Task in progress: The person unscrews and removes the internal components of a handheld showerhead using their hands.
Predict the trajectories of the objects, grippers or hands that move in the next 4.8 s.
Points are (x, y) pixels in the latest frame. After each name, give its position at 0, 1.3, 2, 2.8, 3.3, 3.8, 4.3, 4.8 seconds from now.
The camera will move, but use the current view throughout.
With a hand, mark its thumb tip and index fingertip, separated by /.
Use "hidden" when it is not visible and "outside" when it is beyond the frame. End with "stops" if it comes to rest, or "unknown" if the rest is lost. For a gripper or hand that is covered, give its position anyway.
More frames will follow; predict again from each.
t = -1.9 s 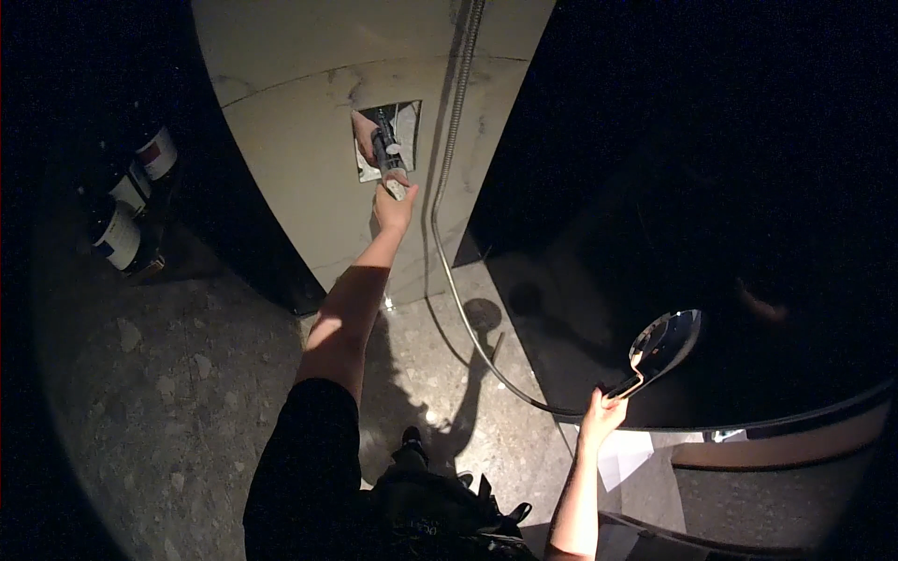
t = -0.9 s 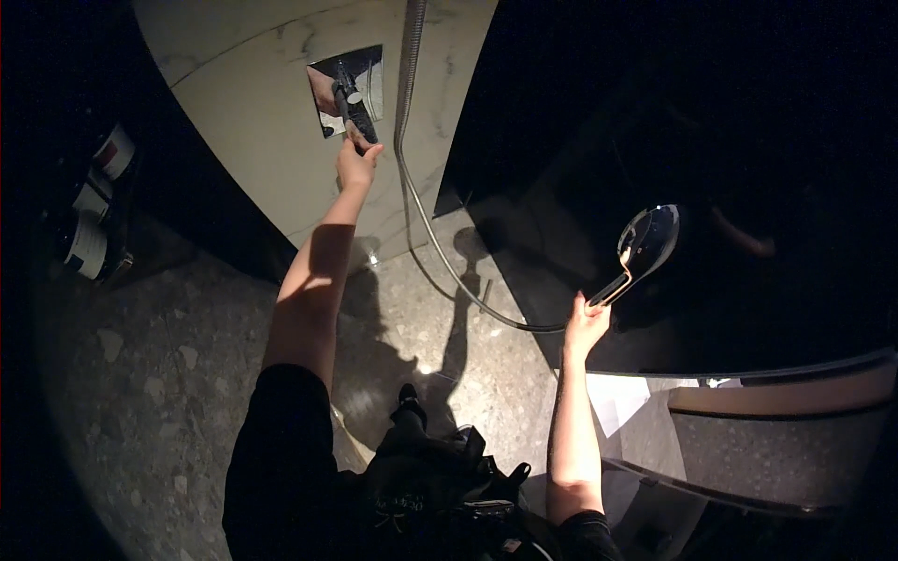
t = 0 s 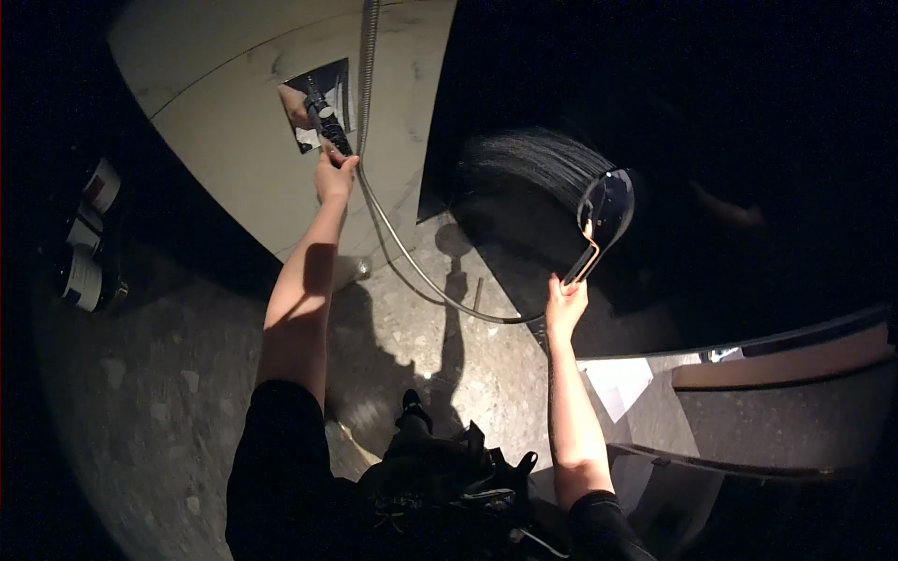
chrome handheld showerhead: (600, 220) (616, 244) (624, 243) (505, 253) (418, 389) (380, 397) (354, 404) (342, 420)
flexible metal shower hose: (390, 231) (391, 207) (402, 193) (451, 305) (487, 304) (510, 325) (450, 352) (494, 347)
chrome faucet lever: (331, 129) (339, 134) (331, 135) (345, 143) stops
left hand: (356, 158)/(341, 163) (338, 155)/(327, 163) (331, 154)/(314, 162) (546, 312)/(570, 299) (492, 392)/(491, 386) (452, 411)/(451, 404) (428, 418)/(431, 411) (420, 430)/(422, 422)
right hand: (553, 275)/(563, 285) (559, 276)/(567, 282) (568, 278)/(579, 276) (551, 333)/(550, 317) (525, 404)/(530, 392) (501, 427)/(495, 416) (492, 436)/(486, 432) (483, 448)/(478, 445)

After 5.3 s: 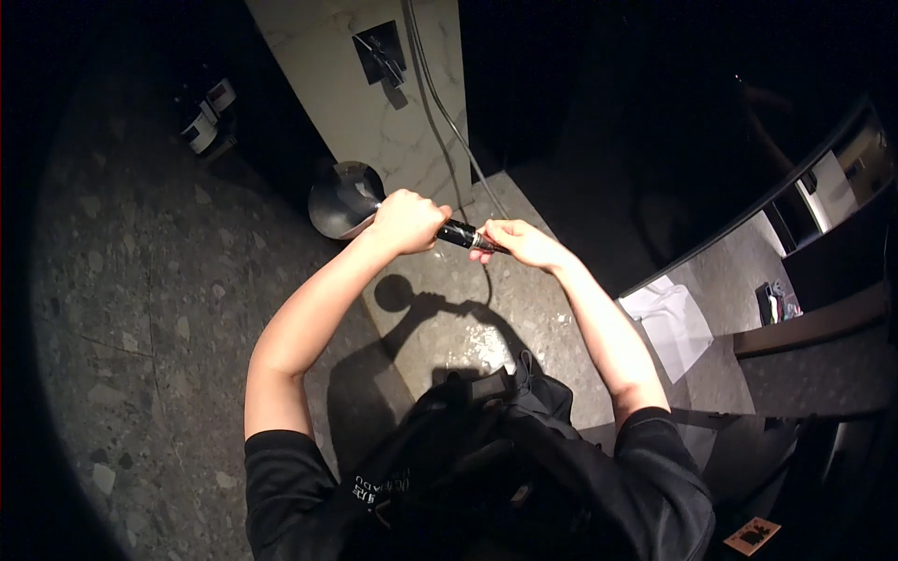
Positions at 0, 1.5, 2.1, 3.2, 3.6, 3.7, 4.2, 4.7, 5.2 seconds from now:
chrome handheld showerhead: (365, 206) (360, 220) (361, 224) (362, 222) (365, 226) (363, 227) (436, 225) (455, 247) (437, 252)
flexible metal shower hose: (457, 133) (449, 156) (459, 145) (457, 144) (452, 143) (446, 144) (426, 155) (433, 147) (418, 151)
left hand: (431, 229)/(430, 223) (422, 233)/(429, 227) (428, 235)/(430, 229) (428, 235)/(430, 230) (428, 233)/(432, 224) (426, 231)/(432, 224) (442, 232)/(434, 232) (485, 252)/(487, 231) (473, 244)/(476, 229)
right hand: (478, 237)/(477, 246) (478, 239)/(484, 233) (482, 235)/(481, 234) (482, 239)/(484, 234) (482, 253)/(489, 241) (483, 253)/(491, 236) (491, 244)/(496, 225) (493, 245)/(496, 214) (474, 250)/(477, 214)

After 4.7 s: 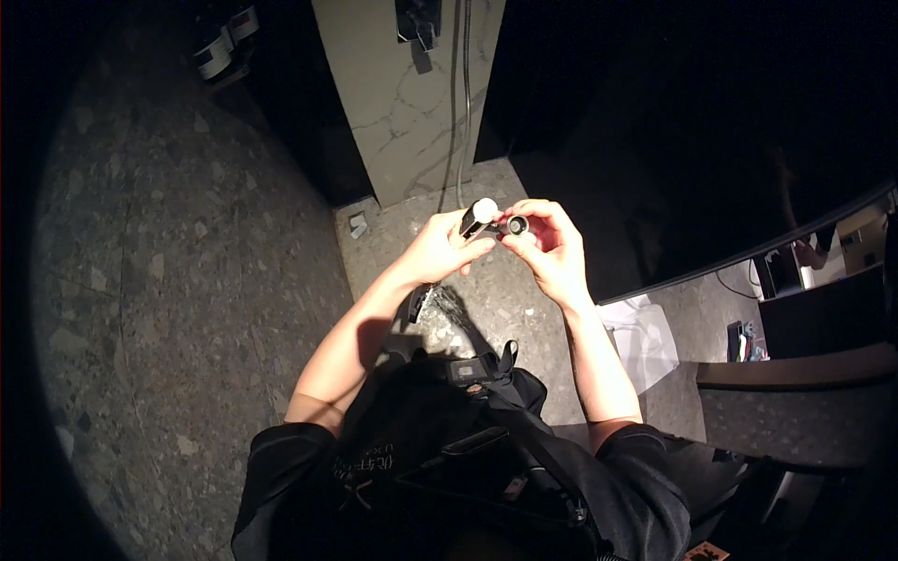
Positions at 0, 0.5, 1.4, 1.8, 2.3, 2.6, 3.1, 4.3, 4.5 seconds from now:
chrome handheld showerhead: (464, 234) (451, 238) (453, 231) (443, 230) (442, 221) (443, 221) (445, 220) (442, 214) (442, 213)
flexible metal shower hose: (466, 126) (457, 129) (466, 125) (476, 131) (487, 125) (468, 121) (475, 120) stops
left hand: (495, 246)/(501, 224) (491, 239)/(496, 223) (490, 227)/(494, 213) (483, 227)/(480, 218) (480, 225)/(482, 209) (480, 223)/(484, 203) (479, 217)/(486, 199) (474, 200)/(479, 178) (474, 199)/(482, 181)
right hand: (506, 241)/(517, 211) (498, 249)/(509, 212) (500, 235)/(511, 205) (473, 238)/(491, 202) (469, 225)/(492, 188) (471, 222)/(494, 185) (480, 218)/(487, 178) (481, 208)/(481, 161) (480, 207)/(481, 159)

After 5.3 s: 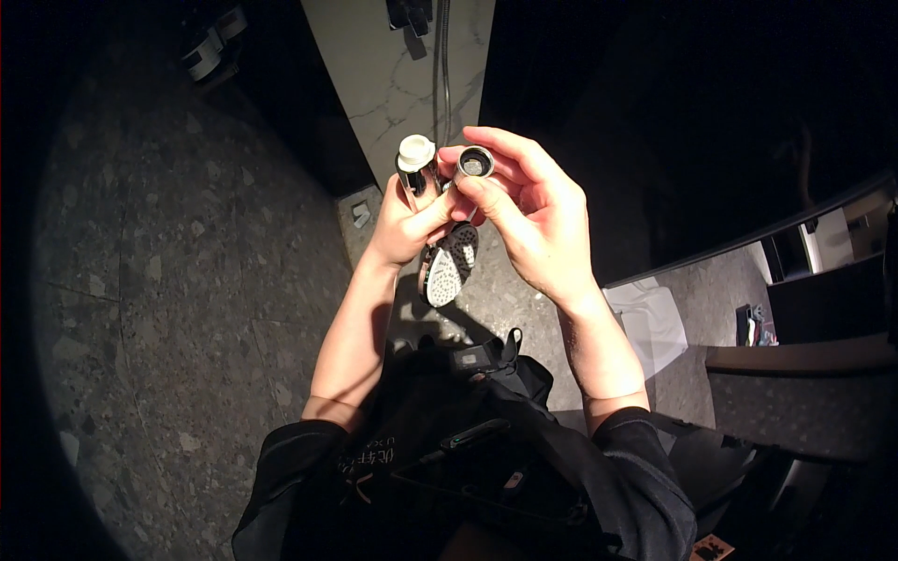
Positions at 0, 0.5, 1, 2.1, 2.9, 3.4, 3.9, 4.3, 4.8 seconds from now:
left hand: (459, 191)/(466, 175) (458, 190)/(464, 175) (457, 198)/(455, 173) (458, 187)/(466, 182) (459, 200)/(465, 183) (471, 210)/(476, 196) (473, 209)/(477, 198) (473, 209)/(476, 195) (474, 221)/(473, 204)
right hand: (467, 182)/(471, 133) (462, 187)/(468, 146) (452, 194)/(476, 154) (462, 198)/(478, 155) (453, 207)/(487, 156) (496, 221)/(489, 196) (495, 212)/(493, 189) (494, 215)/(493, 190) (486, 228)/(521, 190)

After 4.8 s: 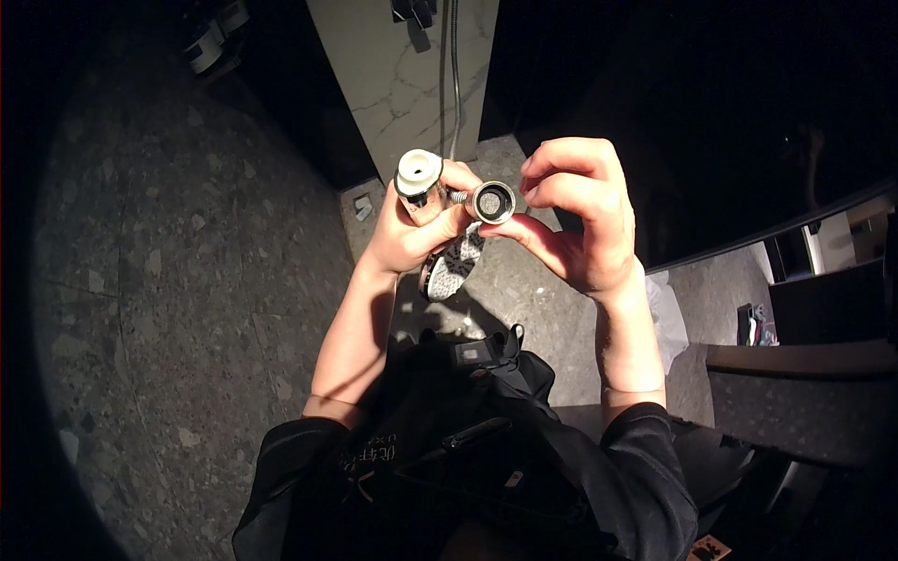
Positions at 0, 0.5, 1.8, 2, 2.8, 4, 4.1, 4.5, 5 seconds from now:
flexible metal shower hose: (457, 104) (458, 110) (456, 108) (456, 108) (452, 106) (438, 103) stops
left hand: (479, 217)/(478, 199) (470, 230)/(482, 200) (475, 227)/(478, 204) (469, 222)/(475, 203) (470, 211)/(474, 186) (484, 196)/(479, 181) (488, 198)/(481, 184) (487, 205)/(480, 191) (486, 198)/(477, 184)
right hand: (492, 224)/(528, 187) (469, 269)/(474, 183) (460, 242)/(482, 191) (453, 230)/(488, 188) (458, 208)/(494, 185) (518, 177)/(528, 175) (519, 184)/(531, 185) (529, 194)/(536, 195) (529, 190)/(532, 184)

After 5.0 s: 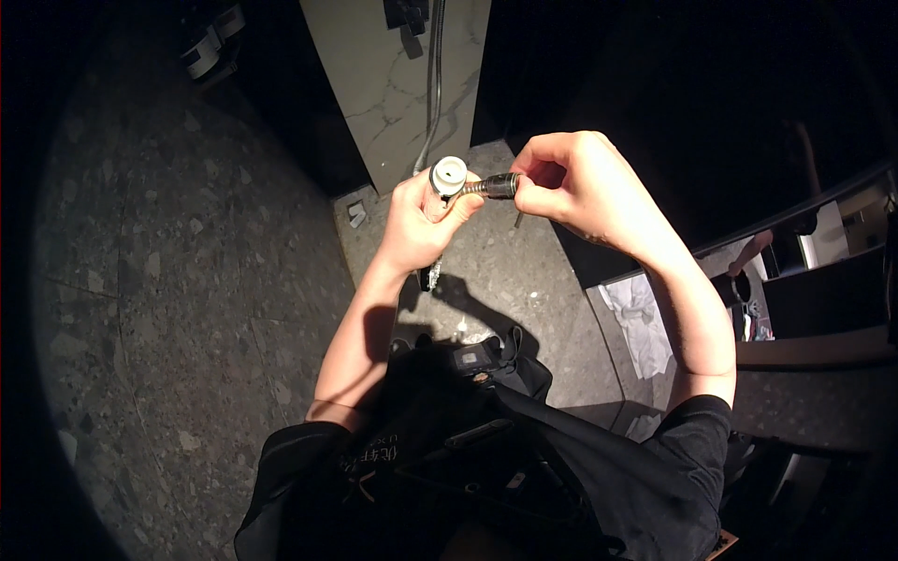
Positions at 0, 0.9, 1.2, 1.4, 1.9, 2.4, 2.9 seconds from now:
chrome handheld showerhead: (438, 212) (433, 207) (451, 208) (469, 216) (426, 232) (455, 271) (498, 291)
flexible metal shower hose: (436, 109) (457, 105) (428, 134) (426, 111) (480, 162) (520, 171) (486, 139)
left hand: (482, 198)/(474, 185) (475, 194)/(468, 182) (483, 207)/(482, 188) (499, 218)/(500, 202) (441, 215)/(421, 233) (467, 269)/(456, 267) (516, 295)/(504, 293)
right hand: (524, 189)/(527, 183) (482, 202)/(482, 168) (489, 205)/(493, 181) (505, 217)/(509, 195) (569, 224)/(576, 213) (618, 281)/(624, 274) (608, 302)/(603, 298)

